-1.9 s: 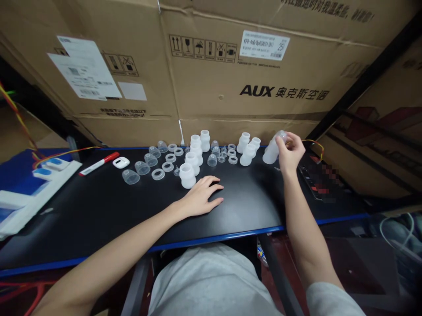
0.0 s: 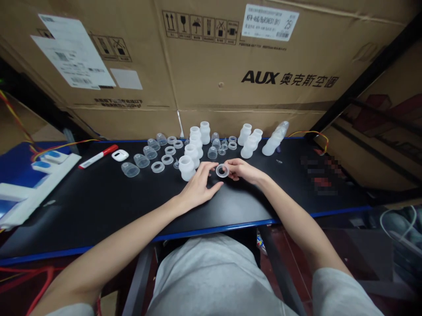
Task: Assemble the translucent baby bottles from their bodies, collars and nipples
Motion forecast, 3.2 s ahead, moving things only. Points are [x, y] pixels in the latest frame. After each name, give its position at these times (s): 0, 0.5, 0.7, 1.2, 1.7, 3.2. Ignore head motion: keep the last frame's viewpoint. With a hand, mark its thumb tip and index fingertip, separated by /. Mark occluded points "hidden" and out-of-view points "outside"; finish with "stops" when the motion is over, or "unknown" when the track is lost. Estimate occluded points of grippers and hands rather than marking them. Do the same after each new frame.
translucent collar ring: [222, 170] [221, 179] [220, 178] [220, 176] [218, 172] [216, 170]
clear silicone nipple: [222, 151] [222, 151] [222, 153] [225, 151] [223, 167] [217, 168]
left hand: [220, 183]/[220, 165] [218, 185]/[222, 174] [218, 185]/[221, 173] [218, 183]/[221, 170] [218, 179]/[219, 166] [216, 173]/[217, 165]
right hand: [221, 167]/[226, 172] [223, 159]/[220, 152] [223, 158]/[219, 151] [226, 151]/[222, 147] [223, 166]/[222, 163] [216, 173]/[216, 166]

